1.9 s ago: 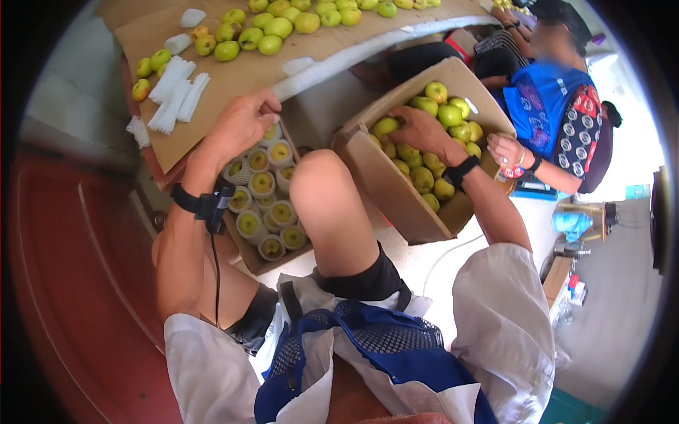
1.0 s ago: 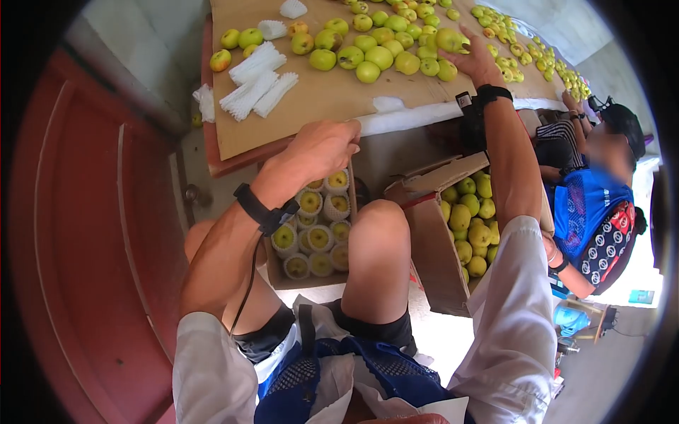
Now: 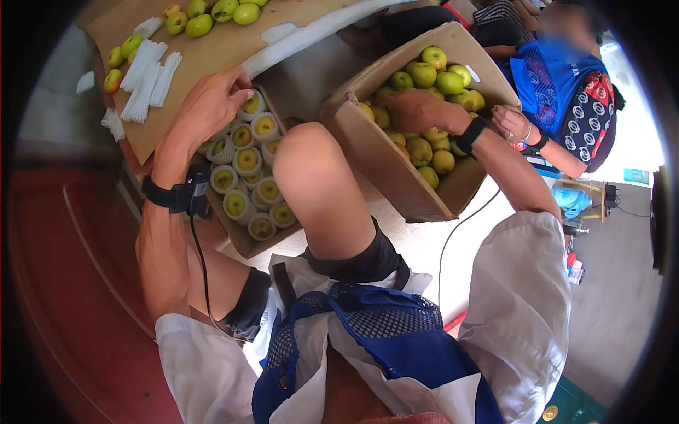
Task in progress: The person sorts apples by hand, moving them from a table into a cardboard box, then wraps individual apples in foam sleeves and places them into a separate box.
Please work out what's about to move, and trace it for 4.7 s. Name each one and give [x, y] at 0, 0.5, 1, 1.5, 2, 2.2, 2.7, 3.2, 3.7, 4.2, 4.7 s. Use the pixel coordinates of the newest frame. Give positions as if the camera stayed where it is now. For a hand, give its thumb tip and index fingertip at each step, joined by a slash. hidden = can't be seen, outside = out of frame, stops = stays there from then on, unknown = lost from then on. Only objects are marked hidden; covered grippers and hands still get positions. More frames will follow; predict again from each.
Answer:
pair of blemished green apples: hidden [381, 111] [395, 106] [399, 32] outside outside hidden hidden hidden hidden hidden
pair of green apples: hidden hidden hidden hidden hidden hidden hidden hidden [432, 87] [429, 69] [432, 81]
left hand: [247, 91]/[243, 87] [245, 94]/[241, 90] [235, 97]/[233, 90] [241, 94]/[236, 89] [233, 101]/[230, 95] [230, 104]/[224, 101] [227, 109]/[221, 104] [233, 105]/[227, 98] [236, 104]/[231, 100] [233, 108]/[226, 100] [224, 111]/[218, 105]
right hand: [393, 129]/[377, 103] [385, 129]/[384, 103] [393, 123]/[398, 99] [410, 0]/[377, 14] outside outside outside [436, 8]/[422, 5] [430, 87]/[434, 61] [425, 88]/[424, 60] [428, 89]/[429, 59]

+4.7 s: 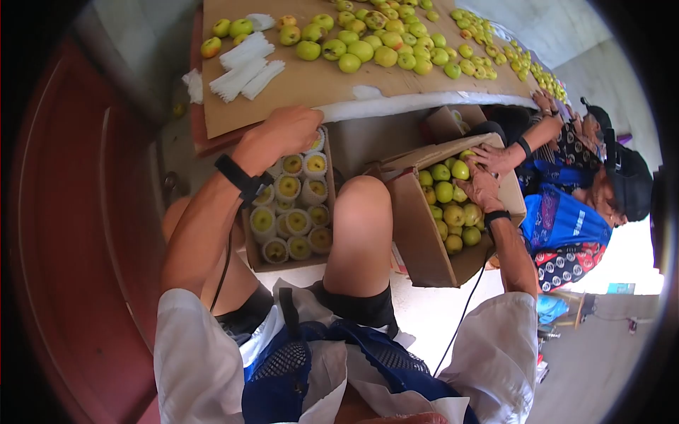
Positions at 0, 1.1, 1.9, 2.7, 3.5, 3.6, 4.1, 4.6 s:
pair of green apples: [463, 178] [399, 79] [390, 51] hidden hidden hidden hidden hidden
pair of yellow apples: hidden hidden hidden hidden [458, 219] [456, 221] [458, 219] [469, 148]
left hand: [314, 136]/[310, 128] [310, 136]/[306, 130] [303, 134]/[299, 127] [467, 417]/[473, 392] [404, 214]/[414, 205] [399, 204]/[409, 196] [347, 149]/[351, 142] [331, 135]/[336, 129]
right hand: [459, 184]/[467, 160] [395, 64]/[393, 72] [380, 28]/[379, 27] [479, 229]/[479, 214] [457, 230]/[462, 204] [457, 231]/[461, 203] [459, 231]/[461, 208] [467, 171]/[470, 135]

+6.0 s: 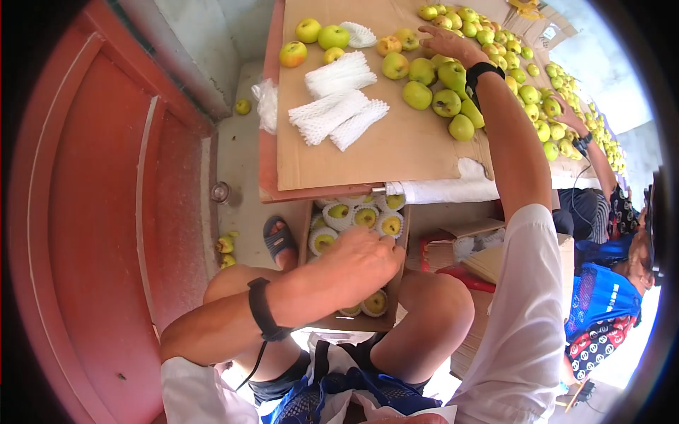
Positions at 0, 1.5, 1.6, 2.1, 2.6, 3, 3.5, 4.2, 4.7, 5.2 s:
pair of large green apples: hidden hidden hidden [493, 309] [496, 317] [562, 303] [533, 146] hidden hidden hidden
left hand: [374, 265]/[383, 258] [378, 262]/[388, 245] [376, 261]/[387, 244] [373, 260]/[382, 242] [369, 259]/[378, 242] [373, 260]/[382, 242] [366, 254]/[371, 238] [373, 249]/[372, 239] [380, 250]/[384, 232] [380, 253]/[388, 236]
right hand: [428, 52]/[418, 37] [476, 335]/[478, 302] [477, 339]/[477, 308] [476, 332]/[472, 306] [489, 335]/[488, 307] [570, 321]/[564, 292] [546, 146]/[530, 126] [571, 146]/[564, 132] [499, 301]/[503, 275] [472, 296]/[480, 270]

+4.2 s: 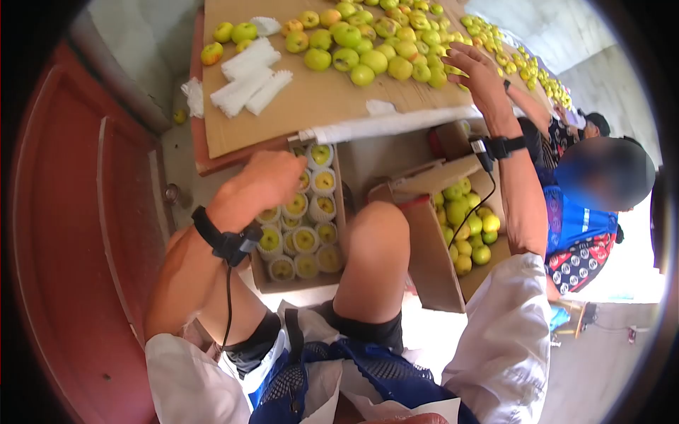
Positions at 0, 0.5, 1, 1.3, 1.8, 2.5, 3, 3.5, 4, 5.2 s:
pair of yellow-green apples: hidden hidden hidden hidden [434, 213] [466, 208] [405, 66] hidden hidden hidden
left hand: [293, 180]/[292, 173] [299, 179]/[301, 165] [301, 183]/[306, 168] [300, 186]/[305, 171] [296, 190]/[300, 175] [295, 196]/[296, 183] [299, 189]/[297, 178] [294, 180]/[295, 168] [302, 184]/[303, 170] [300, 192]/[302, 178]
right hand: [454, 52]/[449, 47] [444, 217]/[440, 194] [413, 218]/[415, 195] [414, 221]/[415, 194] [434, 235]/[430, 208] [463, 224]/[469, 197] [401, 86]/[405, 60] [407, 33]/[412, 21] [472, 227]/[468, 217] [453, 270]/[457, 242]

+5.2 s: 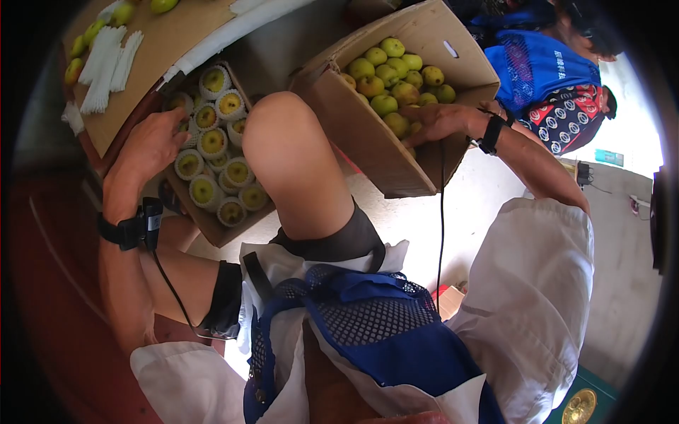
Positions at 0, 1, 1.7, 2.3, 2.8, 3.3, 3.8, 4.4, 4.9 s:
handful of three green apples: hidden hidden hidden hidden hidden [403, 124] [398, 130] [421, 92] outside
left hand: [182, 136]/[181, 120] [170, 134]/[171, 133] [175, 134]/[176, 130] [165, 141]/[168, 138] [176, 145]/[179, 136] [178, 143]/[182, 135] [192, 152]/[197, 134] [198, 150]/[204, 137] [194, 140]/[199, 133]
right hand: [405, 146]/[403, 112] [400, 129]/[394, 104] [405, 133]/[396, 112] [411, 140]/[400, 119] [405, 145]/[391, 125] [394, 143]/[387, 117] [392, 150]/[386, 115] [422, 89]/[419, 59] outside

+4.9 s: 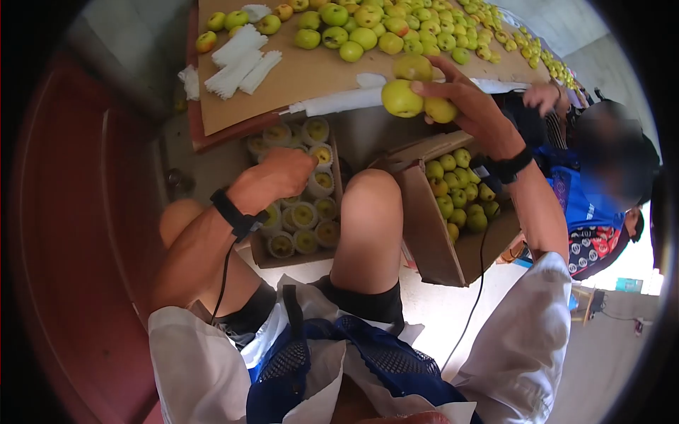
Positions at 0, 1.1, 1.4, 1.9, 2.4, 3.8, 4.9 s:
handful of three green apples: [416, 92] [310, 0] hidden hidden hidden hidden hidden
handful of green and reddish apples: hidden hidden hidden hidden hidden [443, 187] [466, 196]
right hand: [415, 85]/[418, 63] outside [296, 2]/outside outside [418, 67]/[408, 61] [443, 216]/[437, 177] [459, 204]/[454, 169]

